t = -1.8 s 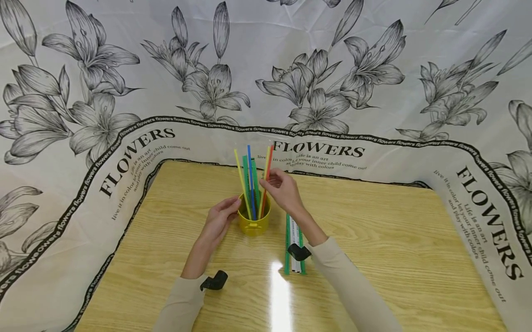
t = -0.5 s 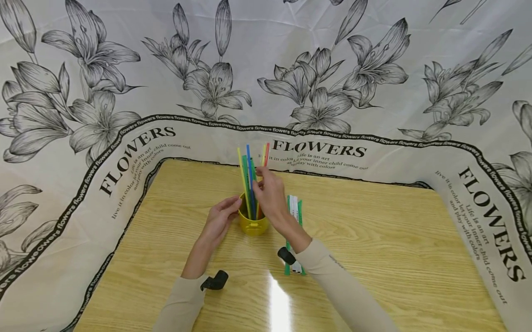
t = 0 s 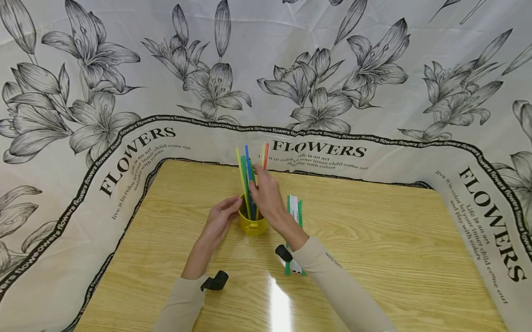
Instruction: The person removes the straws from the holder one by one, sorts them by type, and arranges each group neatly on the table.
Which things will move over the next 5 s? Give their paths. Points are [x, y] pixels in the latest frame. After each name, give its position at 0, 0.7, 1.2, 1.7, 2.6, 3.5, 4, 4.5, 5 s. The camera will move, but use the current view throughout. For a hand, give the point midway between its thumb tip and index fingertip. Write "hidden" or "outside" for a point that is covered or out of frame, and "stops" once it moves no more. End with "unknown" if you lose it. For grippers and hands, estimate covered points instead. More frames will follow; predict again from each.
green wrapped straw: [252, 186] [254, 187] [257, 188] [263, 180] [285, 179] [310, 211] [318, 226] [315, 234] [310, 236]
right hand: [259, 173] [258, 174] [264, 170] [274, 161] [304, 155] [325, 182] [329, 196] [324, 206] [317, 208]

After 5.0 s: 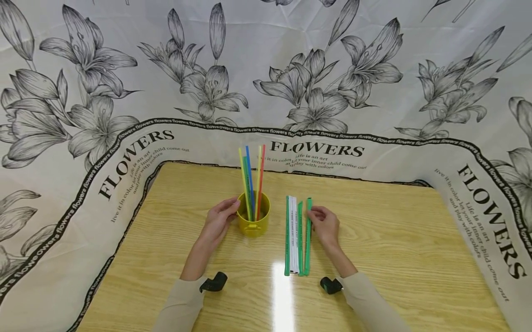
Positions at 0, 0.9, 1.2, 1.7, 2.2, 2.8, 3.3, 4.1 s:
right hand: [316, 208] [311, 200] [306, 192] [293, 181] [269, 181] [257, 186] [252, 187] [261, 181]

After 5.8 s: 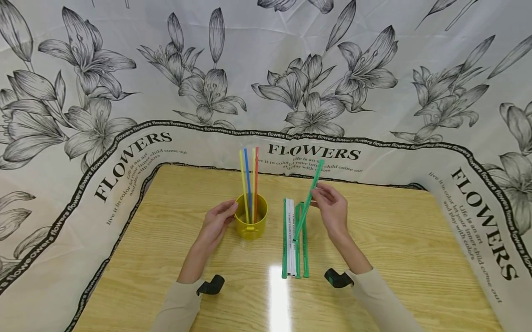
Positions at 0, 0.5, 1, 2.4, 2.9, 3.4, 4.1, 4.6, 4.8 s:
green wrapped straw: [308, 200] [315, 218] [316, 233] [309, 238] [305, 234] stops
right hand: [322, 187] [326, 205] [325, 218] [315, 211] [307, 196] [289, 186] [266, 185] stops

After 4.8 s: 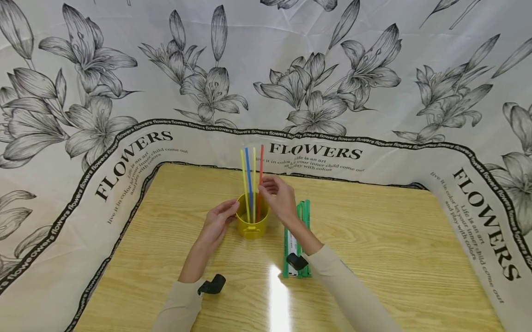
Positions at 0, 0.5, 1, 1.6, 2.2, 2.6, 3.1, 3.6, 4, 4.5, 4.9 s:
red straw: [261, 181] [279, 176] [293, 175] [318, 182] [331, 211] [335, 224] [339, 235] [339, 238] [340, 233] stops
right hand: [268, 184] [285, 178] [304, 169] [327, 176] [339, 203] [343, 215] [345, 223] [343, 227] [341, 222] [330, 210] [319, 202]

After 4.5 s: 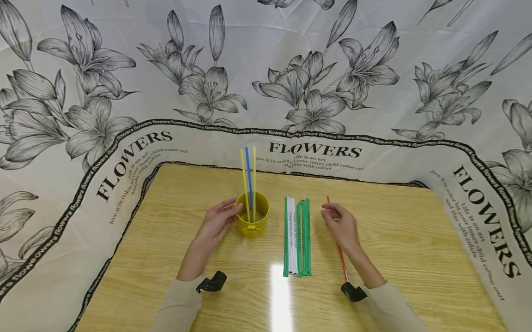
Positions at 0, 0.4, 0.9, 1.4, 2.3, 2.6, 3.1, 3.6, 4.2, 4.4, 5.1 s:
yellow straw: [254, 184] [254, 184] [254, 184] [254, 184] [254, 184] [254, 182] [265, 179] [279, 175] [299, 178] [306, 184] [330, 199]
right hand: [330, 209] [318, 200] [302, 189] [283, 182] [265, 176] [262, 176] [273, 173] [291, 167] [313, 165] [320, 169] [340, 186]

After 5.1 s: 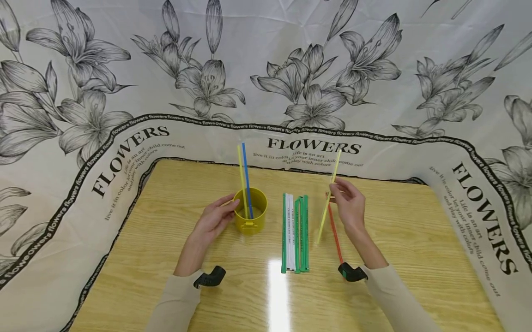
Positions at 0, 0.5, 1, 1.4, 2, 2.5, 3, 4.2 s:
yellow straw: [329, 196] [344, 210] [349, 221] [352, 225] [345, 235] [336, 236] stops
right hand: [340, 182] [352, 195] [359, 207] [361, 210] [352, 219] [342, 218] [341, 218] [319, 189]

